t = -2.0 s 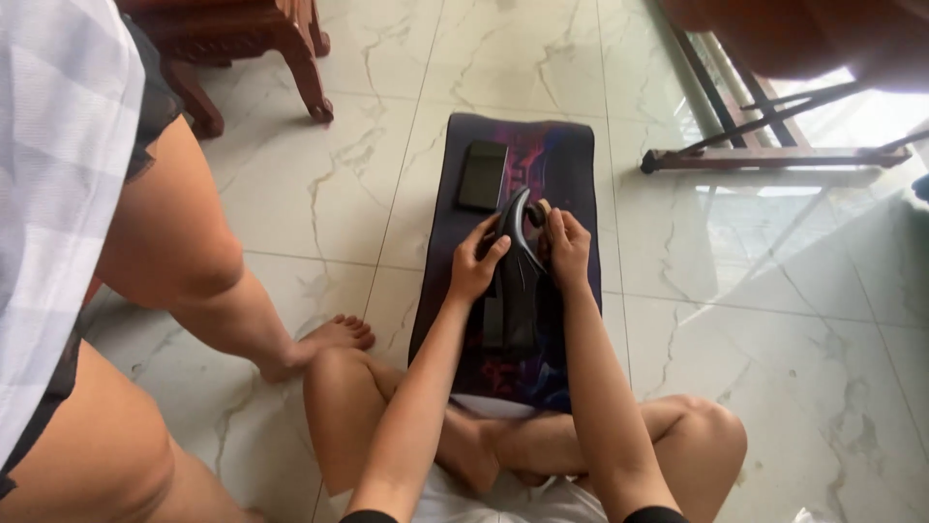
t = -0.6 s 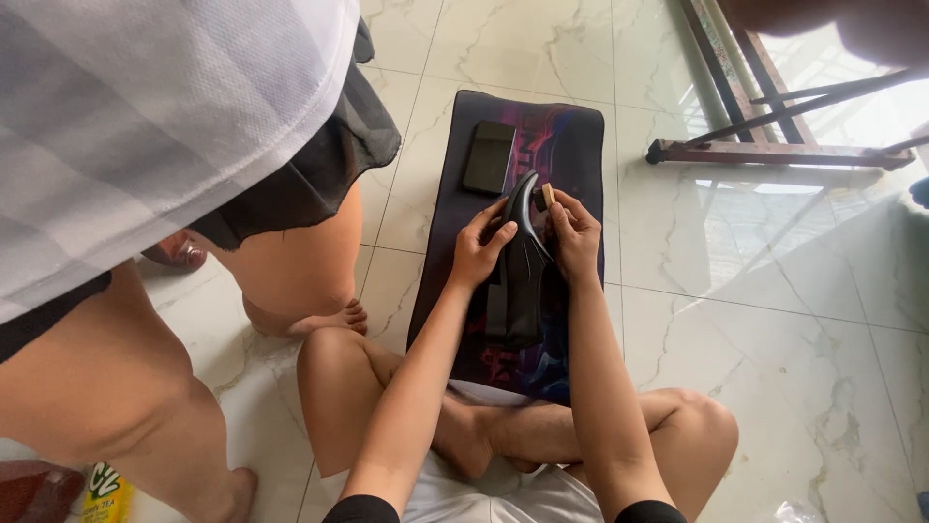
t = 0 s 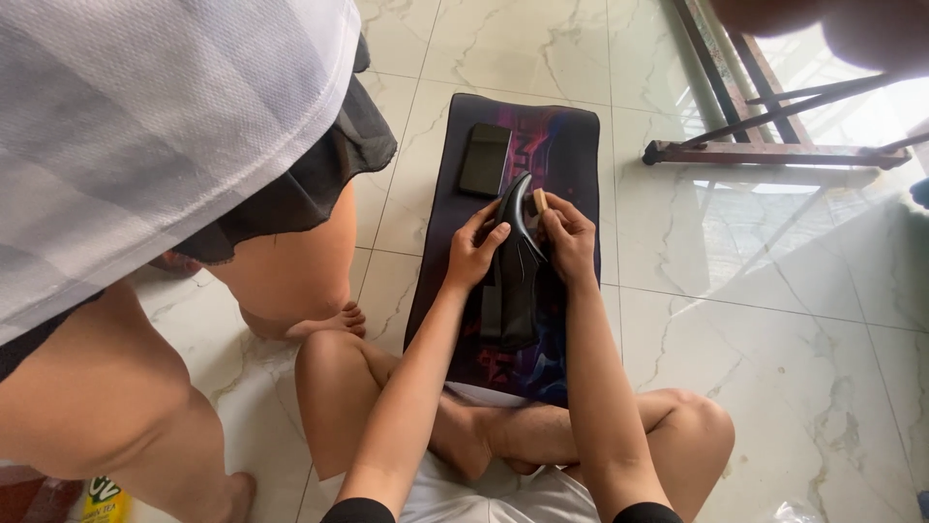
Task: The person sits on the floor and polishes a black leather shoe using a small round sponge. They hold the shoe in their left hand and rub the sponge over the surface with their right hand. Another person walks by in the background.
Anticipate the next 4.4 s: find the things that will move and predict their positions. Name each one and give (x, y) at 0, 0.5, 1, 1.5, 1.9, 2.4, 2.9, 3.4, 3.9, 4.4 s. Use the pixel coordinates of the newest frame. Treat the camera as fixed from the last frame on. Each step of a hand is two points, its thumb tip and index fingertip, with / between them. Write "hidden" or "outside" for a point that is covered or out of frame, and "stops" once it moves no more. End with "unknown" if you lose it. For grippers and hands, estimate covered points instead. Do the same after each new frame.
black leather shoe: (517, 261) (520, 263) (518, 266) (520, 263) (519, 262) (522, 257) (523, 255) (523, 253) (523, 249) (516, 242)
right hand: (547, 212)/(544, 196) (545, 214)/(546, 196) (547, 215)/(545, 198) (549, 212)/(549, 197) (549, 208)/(546, 194) (552, 205)/(550, 193) (554, 207)/(551, 189) (557, 209)/(555, 189) (557, 207)/(557, 187) (560, 212)/(555, 215)

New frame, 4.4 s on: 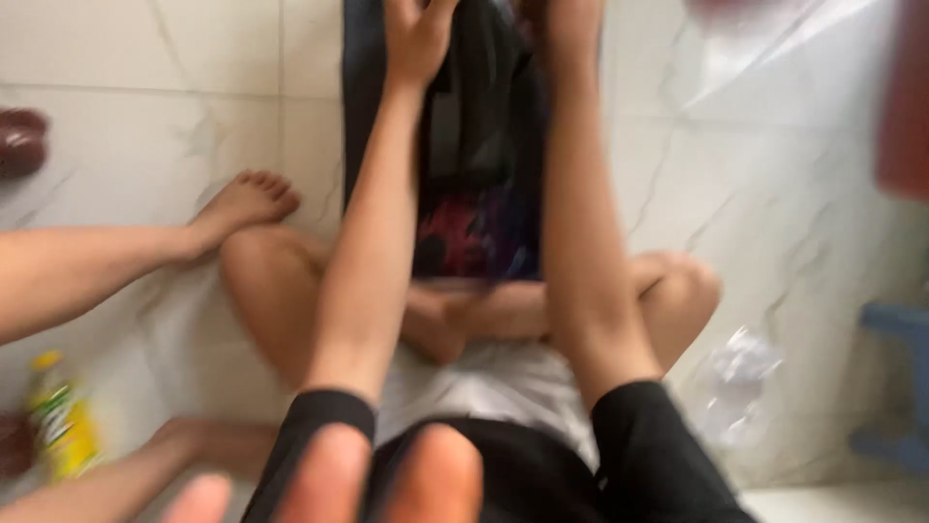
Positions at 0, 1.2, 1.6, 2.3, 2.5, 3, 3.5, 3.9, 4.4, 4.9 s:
black leather shoe: (482, 80) (500, 84) (491, 89) (488, 100) (490, 102) (504, 92) (501, 94) (495, 92) (492, 105) (492, 100)
small round wooden-backed polishing applicator: hidden outside outside (524, 24) (524, 27) (540, 15) (534, 44) (536, 27) (536, 49) (534, 22)
left hand: (482, 29)/(473, 22) (483, 4)/outside (475, 6)/outside (476, 30)/outside (477, 37)/outside (492, 25)/outside (496, 23)/outside (492, 23)/outside (483, 24)/outside (484, 18)/outside
right hand: (549, 22)/(540, 28) outside/(543, 31) outside/(545, 27) outside/(536, 57) outside/(539, 62) outside/(540, 34) (546, 9)/(547, 69) outside/(543, 45) (539, 5)/(540, 47) outside/(546, 40)

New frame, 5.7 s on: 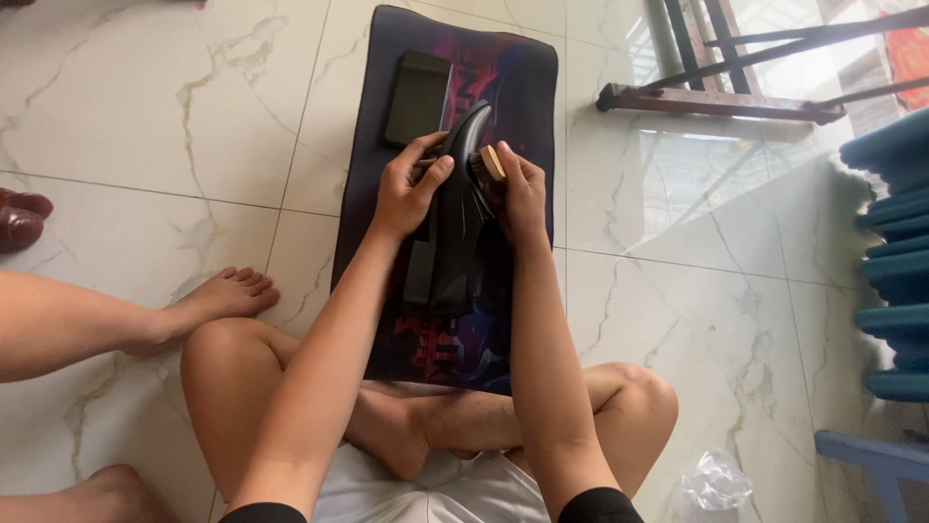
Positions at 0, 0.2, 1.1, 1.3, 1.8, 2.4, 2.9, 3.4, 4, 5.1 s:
black leather shoe: (457, 211) (456, 211) (457, 213) (458, 217) (455, 220) (450, 234) (441, 228) (429, 227) stops
small round wooden-backed polishing applicator: (489, 164) (488, 180) (489, 150) (492, 142) (485, 143) (490, 144) (479, 150) (462, 159) (458, 168) (459, 159)
left hand: (455, 160)/(451, 137) (452, 161)/(449, 140) (455, 162)/(451, 138) (454, 163)/(451, 139) (455, 166)/(452, 144) (448, 177)/(448, 147) (439, 166)/(443, 137) (418, 161)/(434, 133) (426, 168)/(428, 138) (426, 168)/(427, 140)
right hand: (501, 141)/(494, 178) (495, 150)/(490, 181) (508, 140)/(497, 179) (507, 142)/(498, 180) (505, 149)/(496, 184) (509, 154)/(500, 187) (501, 155)/(485, 178) (485, 162)/(480, 192) (478, 162)/(483, 191) (484, 155)/(484, 189)

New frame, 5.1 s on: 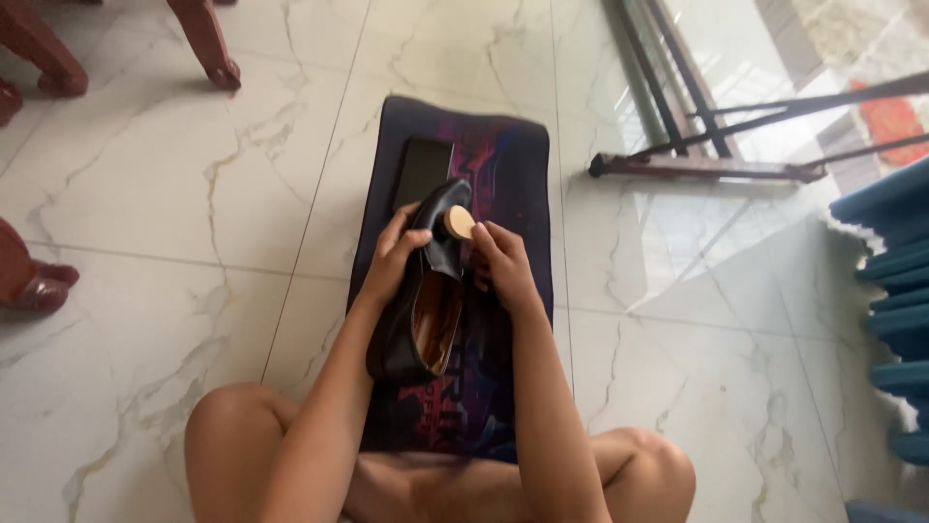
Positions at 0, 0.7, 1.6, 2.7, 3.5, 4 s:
small round wooden-backed polishing applicator: (459, 222) (489, 198) (466, 217) (476, 215) (473, 213) (459, 226)
left hand: (428, 232)/(430, 205) (453, 255)/(451, 207) (421, 231)/(427, 210) stops
right hand: (481, 219)/(482, 249) (501, 213)/(492, 243) (487, 218)/(489, 252) (497, 220)/(488, 246) (494, 218)/(492, 245) (484, 223)/(485, 251)

